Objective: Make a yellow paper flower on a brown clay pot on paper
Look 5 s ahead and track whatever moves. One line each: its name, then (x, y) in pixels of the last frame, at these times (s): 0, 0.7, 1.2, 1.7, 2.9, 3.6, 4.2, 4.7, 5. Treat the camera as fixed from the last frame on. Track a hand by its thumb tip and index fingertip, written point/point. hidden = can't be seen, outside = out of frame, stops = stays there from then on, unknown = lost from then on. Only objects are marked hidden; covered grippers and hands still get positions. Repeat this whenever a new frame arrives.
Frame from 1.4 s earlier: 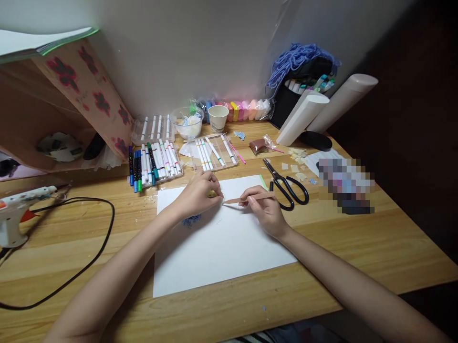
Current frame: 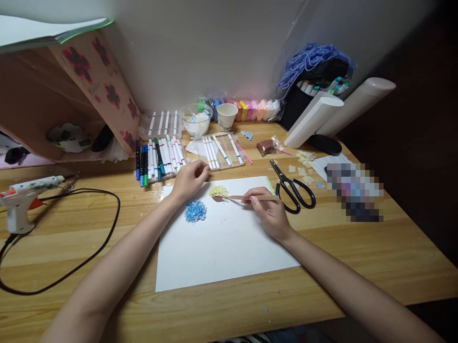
wooden sculpting tool: (252, 198) (249, 196) (250, 189) (248, 189) (275, 192) stops
black scissors: (290, 187) (290, 187) (290, 187) (290, 187) (289, 179) (290, 176) (341, 167) (363, 161) (360, 162)
left hand: (208, 169)/(209, 173) (207, 169)/(208, 174) (206, 169)/(208, 174) (206, 169)/(208, 174) (267, 155)/(263, 161) (280, 155)/(275, 161) (272, 157)/(271, 159) (296, 158)/(293, 158) (299, 160)/(297, 161)
right hand: (251, 198)/(244, 200) (248, 196)/(242, 201) (251, 186)/(245, 192) (247, 189)/(241, 194) (291, 191)/(292, 183) (276, 180)/(293, 170) (331, 154)/(319, 168) (381, 144)/(335, 161) (361, 145)/(332, 162)

